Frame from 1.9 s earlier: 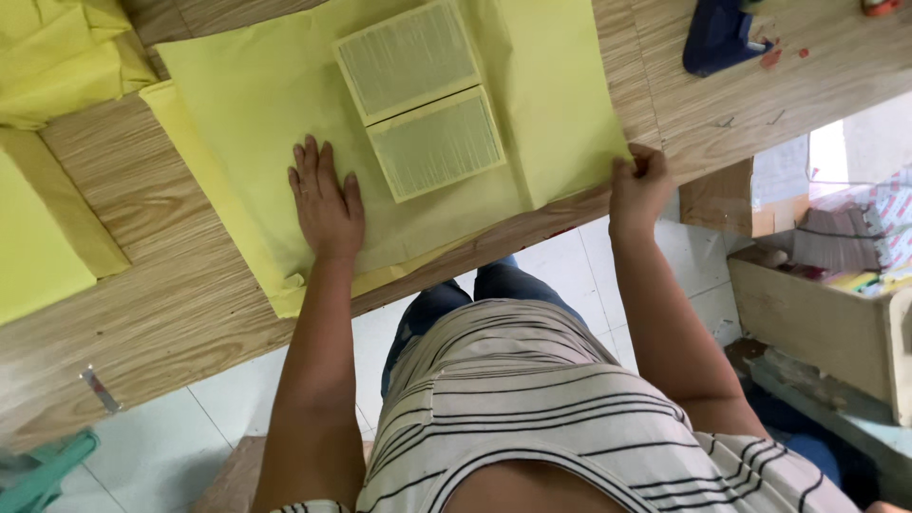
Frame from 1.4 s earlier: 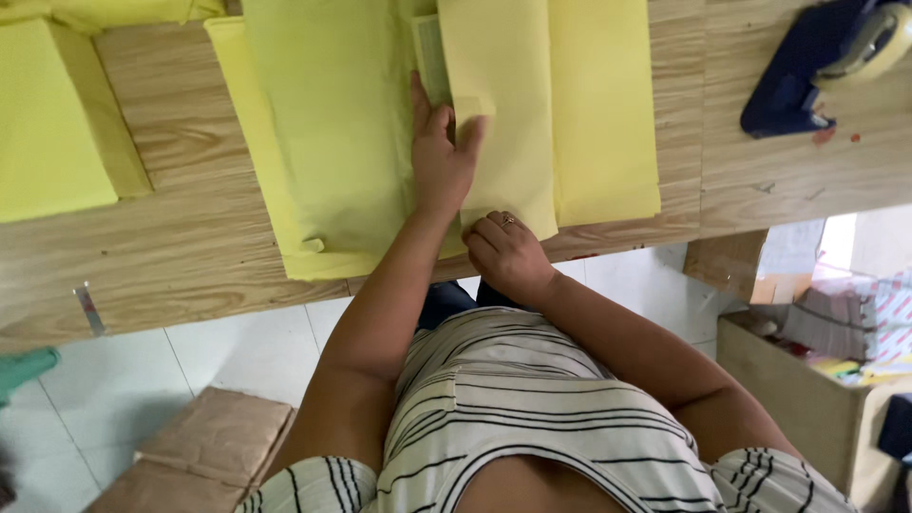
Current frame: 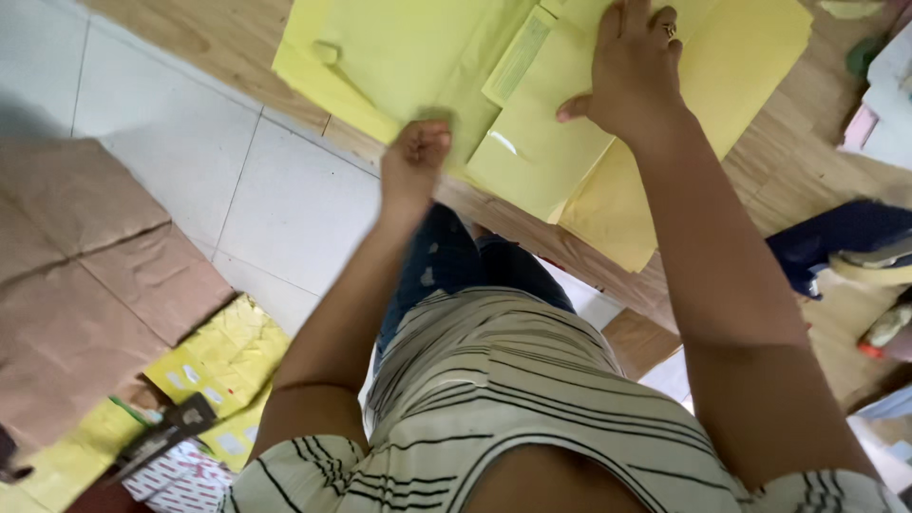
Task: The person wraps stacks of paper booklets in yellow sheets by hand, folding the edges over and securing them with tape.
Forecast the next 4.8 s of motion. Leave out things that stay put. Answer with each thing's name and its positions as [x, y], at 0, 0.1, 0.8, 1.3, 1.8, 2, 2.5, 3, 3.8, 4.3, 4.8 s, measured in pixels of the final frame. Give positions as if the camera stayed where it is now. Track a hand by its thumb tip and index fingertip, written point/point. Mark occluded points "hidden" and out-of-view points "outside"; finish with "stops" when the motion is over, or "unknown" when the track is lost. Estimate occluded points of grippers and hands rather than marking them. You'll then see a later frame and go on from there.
yellow wrapping sheet (booklet parcel): [534, 100] [530, 106] [574, 84] [598, 90] [617, 114] [609, 107] [599, 77] [588, 56] [557, 98] [559, 36] [543, 11]
creased yellow paper sheet: hidden hidden hidden [591, 123] [598, 147] [636, 155] outside stops
left hand: [464, 147]/[459, 130] [453, 149]/[451, 137] [491, 185]/[498, 172] [529, 205]/[534, 191] [661, 92]/[632, 67] [649, 41]/[618, 51] [584, 31]/[557, 42] [602, 145]/[618, 98] [446, 175]/[438, 148] [440, 91]/[436, 76] outside
right hand: [555, 118]/[620, 16] [552, 117]/[621, 15] [510, 180]/[554, 114] [594, 220]/[602, 226] [607, 259]/[610, 271] [661, 280]/[660, 290] [622, 136]/[673, 89] [568, 121]/outside [569, 123]/outside [571, 117]/outside [572, 116]/outside

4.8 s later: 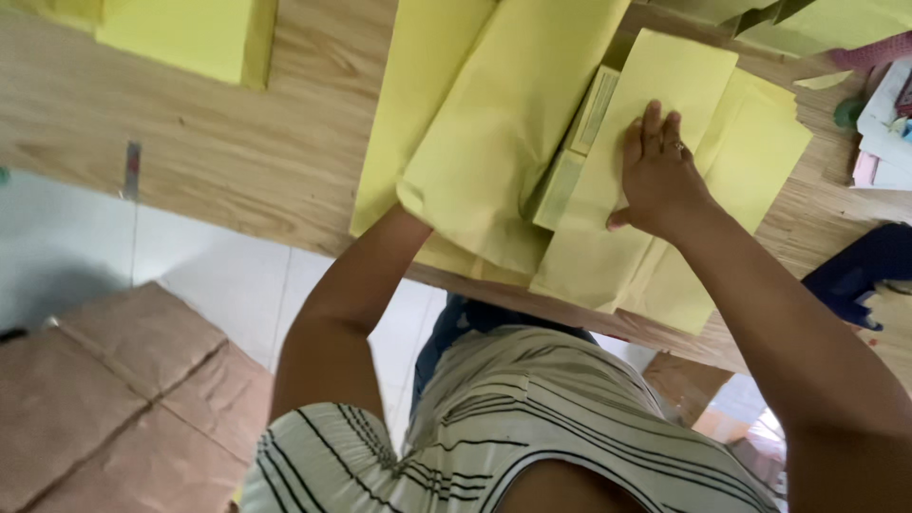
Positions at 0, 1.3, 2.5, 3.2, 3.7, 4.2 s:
yellow wrapping sheet (booklet parcel): [570, 157] [622, 169] [638, 170] [615, 170] [609, 173] [616, 177]
left hand: [486, 118]/[495, 88] [663, 222]/[641, 224] [653, 240]/[693, 177] [654, 236]/[669, 173] [607, 110]/[587, 58] [709, 1]/[674, 34]
right hand: [613, 230]/[640, 126] [629, 216]/[650, 156] [747, 244]/[744, 255] [662, 204]/[665, 226] [660, 152]/[710, 118] [720, 74]/[696, 83]

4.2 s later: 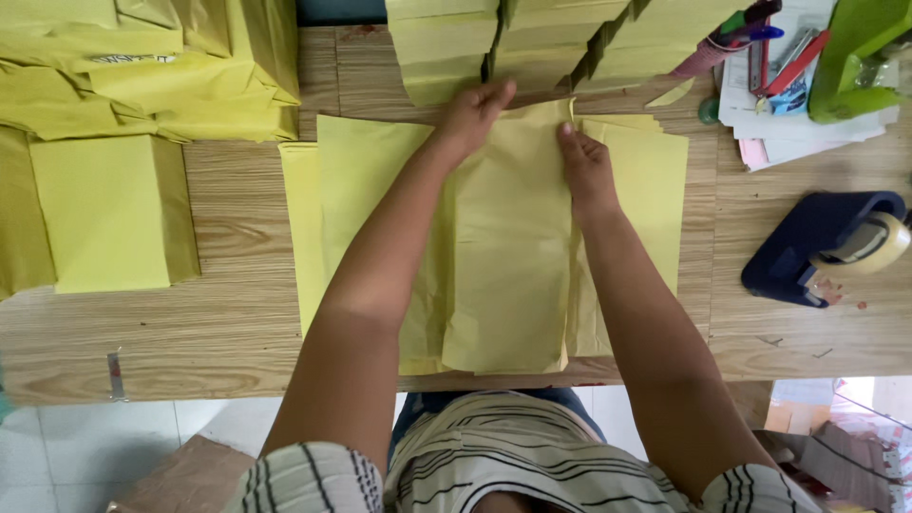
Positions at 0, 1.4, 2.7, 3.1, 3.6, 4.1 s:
yellow wrapping sheet (booklet parcel): [510, 242] [515, 283] [517, 290] [519, 291] [524, 292] [513, 299]
left hand: [509, 87]/[502, 115] [486, 170]/[483, 163] [498, 193]/[494, 186] [506, 205]/[504, 203] [506, 203]/[503, 172] [501, 202]/[508, 154]
right hand: [561, 127]/[548, 138] [508, 202]/[516, 187] [511, 200]/[525, 188] [721, 249]/[749, 246] [792, 314]/[788, 318] [521, 177]/[510, 183]

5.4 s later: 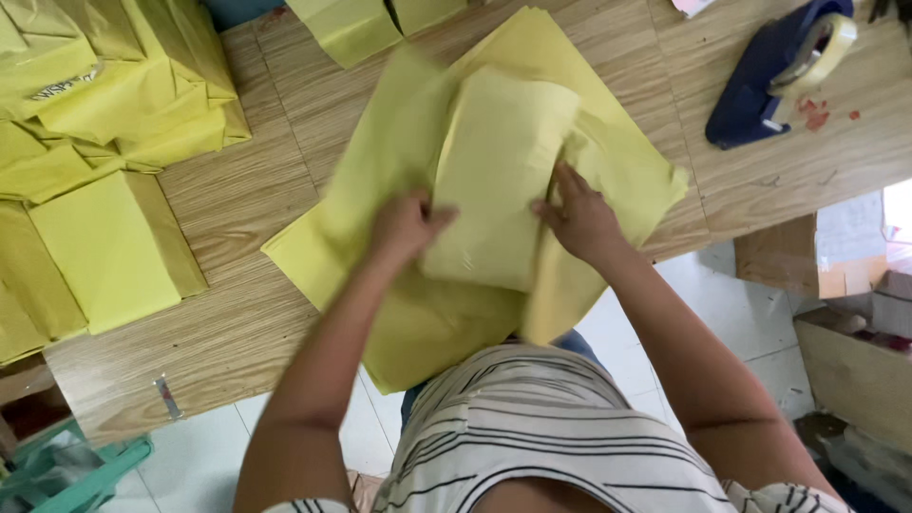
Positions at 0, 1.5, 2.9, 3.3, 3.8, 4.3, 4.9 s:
yellow wrapping sheet (booklet parcel): [499, 178] [493, 219] [497, 225] [492, 226] [492, 228] [494, 226] [493, 220]
creased yellow paper sheet: [428, 157] [551, 191] stops
left hand: [464, 211]/[435, 205] [487, 133]/[474, 124] [481, 176]/[481, 146] [482, 176]/[494, 160] [491, 142]/[489, 155] [497, 117]/[510, 117] [499, 106]/[498, 104]
right hand: [526, 211]/[551, 173] [493, 163]/[510, 116] [602, 140]/[603, 143] [487, 206]/[483, 213] [549, 134]/[542, 124] [532, 145]/[539, 96] [530, 138]/[543, 96]

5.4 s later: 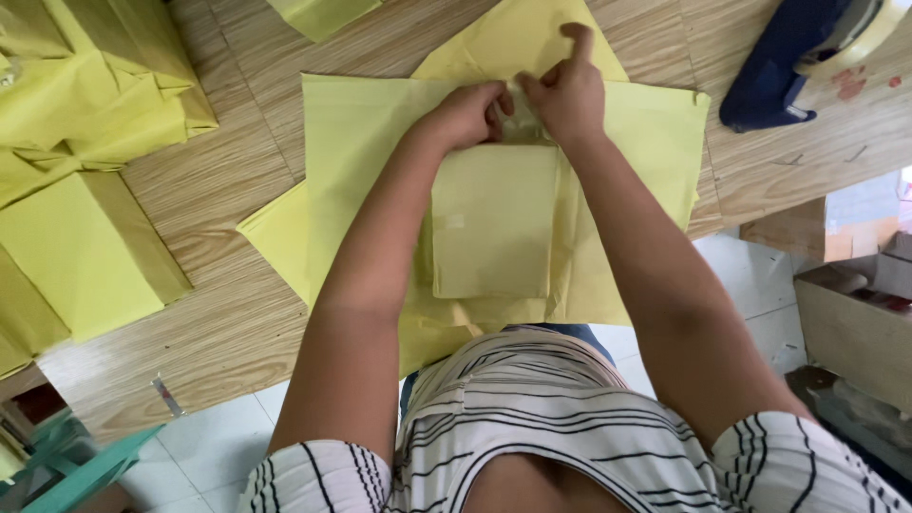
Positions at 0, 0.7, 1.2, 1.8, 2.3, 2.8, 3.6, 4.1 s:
yellow wrapping sheet (booklet parcel): [493, 217] [491, 216] [491, 217] [490, 217] [492, 225] [492, 219] [319, 233] [34, 285]
left hand: [487, 121]/[509, 118] [485, 107]/[485, 107] [485, 150]/[483, 142] [484, 151]/[493, 137] [498, 151]/[499, 150] [523, 186]/[485, 111] [292, 272]/[259, 259] outside
right hand: [523, 91]/[558, 43] [499, 157]/[540, 83] [505, 145]/[519, 87] [508, 137]/[495, 147] [503, 157]/[506, 194] [524, 177]/[559, 186] [379, 219]/[385, 201] [60, 283]/[82, 250]

